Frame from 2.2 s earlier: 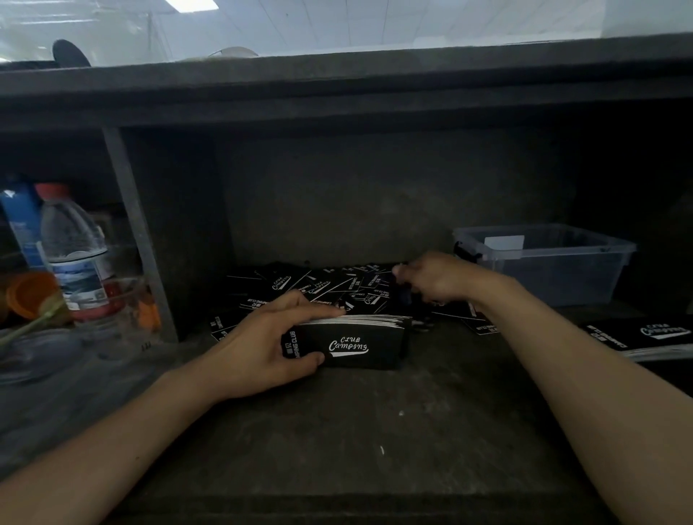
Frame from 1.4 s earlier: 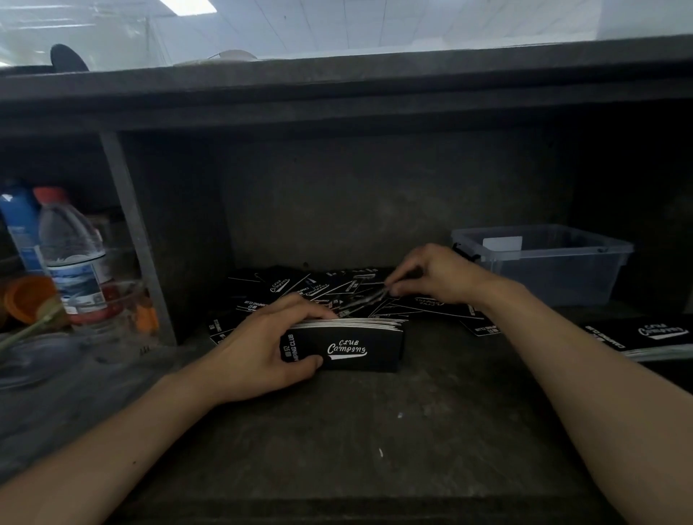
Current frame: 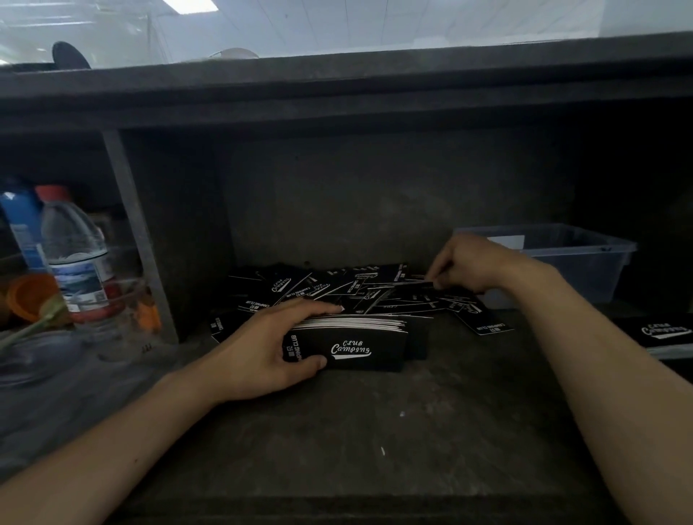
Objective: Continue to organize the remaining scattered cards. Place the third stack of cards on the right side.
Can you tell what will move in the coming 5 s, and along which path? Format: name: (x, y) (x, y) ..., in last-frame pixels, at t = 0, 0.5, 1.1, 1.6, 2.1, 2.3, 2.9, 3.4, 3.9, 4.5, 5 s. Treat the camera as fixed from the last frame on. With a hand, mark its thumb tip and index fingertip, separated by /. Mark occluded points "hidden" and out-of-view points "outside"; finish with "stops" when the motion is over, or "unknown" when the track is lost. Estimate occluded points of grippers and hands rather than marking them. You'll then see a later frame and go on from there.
stack of black cards: (348, 343) (347, 343) (358, 337) (355, 342) (354, 339) (347, 337) (337, 336) (366, 337) (411, 312) (641, 324) (646, 321)
pile of loose black cards: (341, 291) (341, 291) (341, 291) (341, 291) (341, 291) (341, 291) (341, 291) (341, 291) (341, 291) (341, 291) (371, 302)
black printed card: (406, 286) (381, 315) hidden hidden hidden hidden hidden hidden hidden hidden hidden
black printed card: hidden hidden hidden hidden (432, 352) (390, 352) (393, 342) hidden hidden hidden hidden
left hand: (327, 360)/(342, 304) (326, 361)/(339, 307) (337, 362)/(342, 323) (330, 353)/(335, 316) (325, 348)/(335, 312) (320, 349)/(333, 312) (343, 348)/(334, 315) (340, 347)/(346, 312) (379, 325)/(386, 289) (638, 315)/(609, 301) (348, 289)/(330, 273)
right hand: (436, 285)/(424, 278) (378, 285)/(363, 292) (417, 314)/(393, 300) (404, 344)/(386, 319) (398, 332)/(404, 330) (401, 344)/(388, 326) (366, 310)/(371, 283) (388, 317)/(380, 293) (470, 308)/(447, 272) outside (407, 281)/(409, 260)

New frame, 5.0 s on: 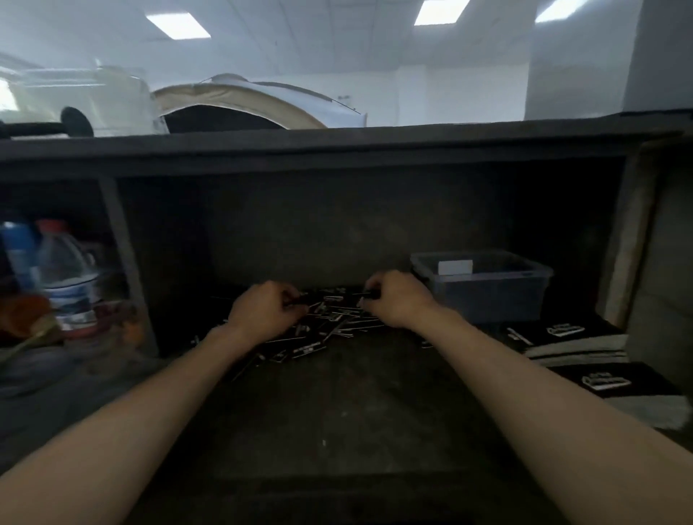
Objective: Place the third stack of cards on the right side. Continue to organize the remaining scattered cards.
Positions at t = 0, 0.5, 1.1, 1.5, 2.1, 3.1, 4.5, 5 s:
stack of black cards: hidden hidden (284, 348) (296, 349) (286, 346) (306, 349) stops
pile of loose black cards: (323, 322) (291, 314) (296, 314) (289, 311) stops
black printed card: hidden hidden hidden hidden (367, 349) (371, 355) (348, 285) (339, 326)
left hand: (312, 309)/(299, 294) (323, 349)/(295, 308) (293, 342)/(293, 323) (282, 367)/(290, 339) (276, 355)/(279, 339) (297, 362)/(297, 355) (279, 359)/(289, 352) (283, 360)/(295, 352)
right hand: (361, 302)/(365, 284) (341, 321)/(350, 306) (342, 315)/(338, 298) (326, 330)/(322, 313) (335, 329)/(333, 302) (382, 349)/(348, 331) (358, 286)/(357, 272) (349, 303)/(343, 294)

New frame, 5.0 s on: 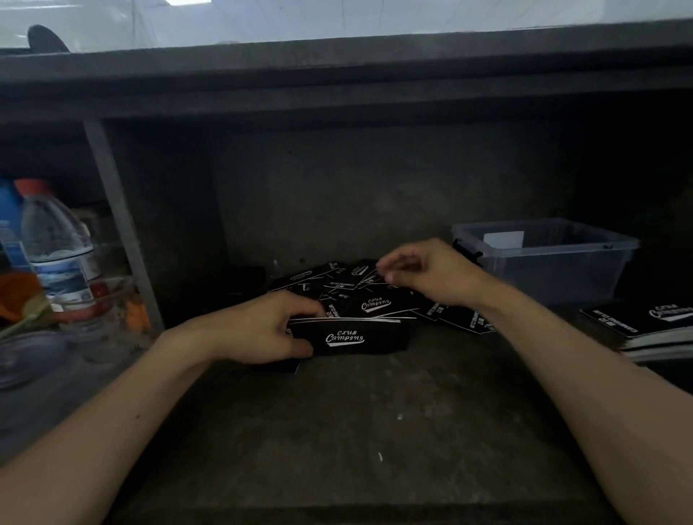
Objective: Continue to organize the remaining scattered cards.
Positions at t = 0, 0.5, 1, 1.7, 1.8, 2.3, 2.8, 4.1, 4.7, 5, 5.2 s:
stack of black cards: (344, 337) (347, 331) (347, 326) (350, 332) (351, 332) (350, 331) (354, 334) (357, 339) (354, 330) (360, 338) (360, 334)
black printed card: hidden hidden hidden (391, 271) (386, 277) (370, 249) (398, 238) hidden hidden hidden hidden
black printed card: hidden hidden hidden hidden hidden hidden hidden (435, 307) (372, 278) (363, 284) (362, 333)
left hand: (312, 348)/(328, 339) (317, 331)/(312, 319) (328, 337)/(344, 321) (332, 342)/(333, 335) (330, 342)/(332, 336) (330, 341)/(330, 334) (333, 350)/(333, 334) (340, 352)/(329, 340) (333, 347)/(338, 290) (339, 355)/(334, 271) (336, 352)/(343, 296)
right hand: (388, 280)/(379, 269) (397, 290)/(387, 282) (395, 301)/(388, 279) (413, 266)/(409, 253) (412, 273)/(404, 259) (403, 234)/(387, 234) (408, 224)/(407, 218) (405, 304)/(413, 286) (401, 269)/(406, 256) (403, 278)/(403, 263) (408, 306)/(399, 305)

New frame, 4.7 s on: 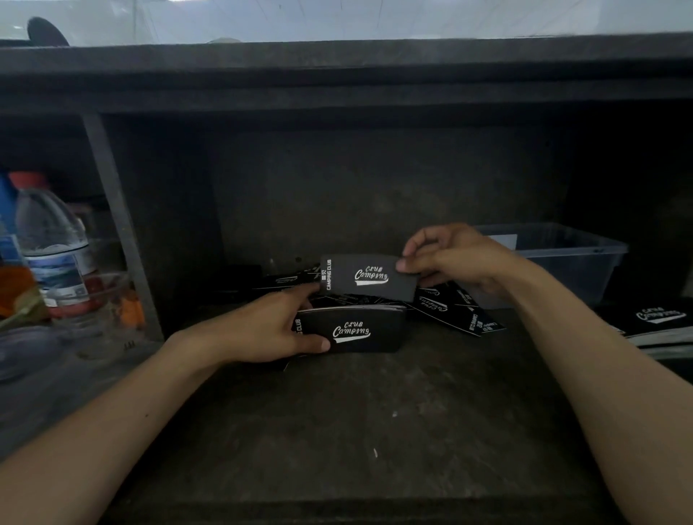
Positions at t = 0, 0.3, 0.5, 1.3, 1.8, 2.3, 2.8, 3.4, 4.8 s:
black printed card: (368, 277) (360, 283) (358, 331) hidden hidden hidden hidden hidden hidden
black printed card: hidden hidden hidden (425, 267) (366, 309) hidden hidden hidden hidden
left hand: (329, 345)/(335, 289) (335, 353)/(330, 270) (331, 350)/(340, 295) (325, 343)/(331, 332) (326, 338)/(333, 287) (326, 336)/(329, 328) (325, 339)/(326, 332) (328, 335)/(335, 333) (330, 346)/(327, 320)
right hand: (397, 269)/(402, 256) (399, 277)/(400, 263) (404, 305)/(395, 304) (418, 239)/(426, 212) (420, 323)/(397, 315) (396, 307)/(386, 287) (420, 303)/(373, 296) (418, 312)/(377, 294) (378, 295)/(366, 294)

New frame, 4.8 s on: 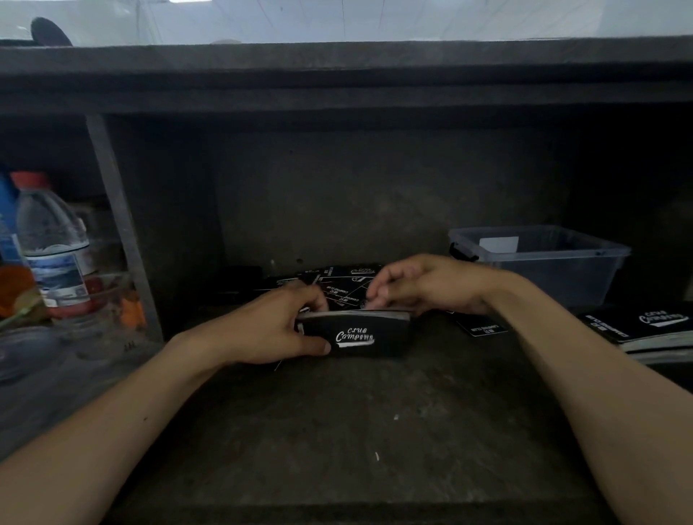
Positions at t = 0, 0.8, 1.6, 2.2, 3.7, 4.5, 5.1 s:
black printed card: hidden (425, 251) (367, 316) hidden hidden hidden hidden
black printed card: hidden hidden hidden hidden (369, 300) (343, 312) hidden
left hand: (331, 348)/(329, 322) (335, 346)/(339, 314) (336, 342)/(335, 292) (335, 332)/(352, 326) (332, 344)/(341, 339) (318, 350)/(302, 282) (307, 345)/(313, 337)
right hand: (380, 296)/(368, 296) (406, 221)/(401, 196) (396, 316)/(372, 308) (402, 293)/(413, 296) (390, 315)/(348, 292) (375, 309)/(367, 306) (387, 289)/(383, 267)

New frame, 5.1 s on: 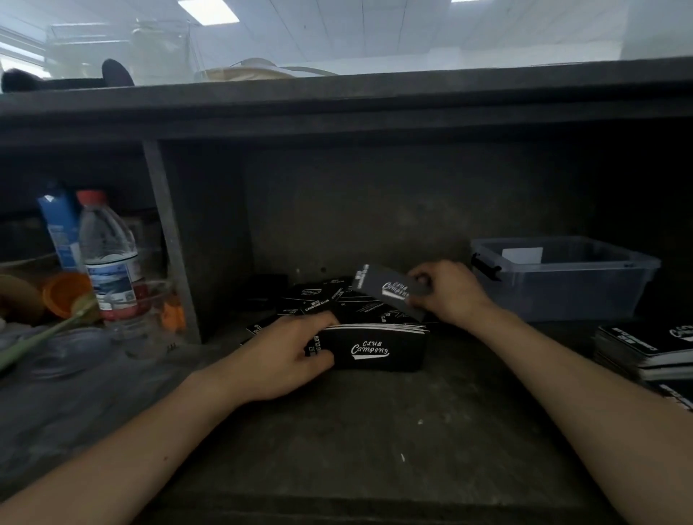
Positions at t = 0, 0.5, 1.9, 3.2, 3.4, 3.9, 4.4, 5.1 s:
black printed card: (392, 289) (377, 322) hidden hidden hidden hidden hidden hidden
black printed card: hidden hidden hidden hidden hidden (422, 263) (432, 282) hidden
left hand: (334, 350)/(340, 343) (328, 345)/(328, 302) (339, 352)/(342, 345) (348, 355)/(373, 313) (347, 355)/(371, 312) (343, 354)/(365, 319) (344, 356)/(361, 322) (348, 356)/(362, 329)
right hand: (410, 298)/(406, 276) (407, 316)/(388, 322) (449, 275)/(445, 255) (427, 330)/(429, 304) (422, 313)/(431, 293) (435, 272)/(439, 269) (409, 266)/(409, 249) (420, 293)/(424, 281)

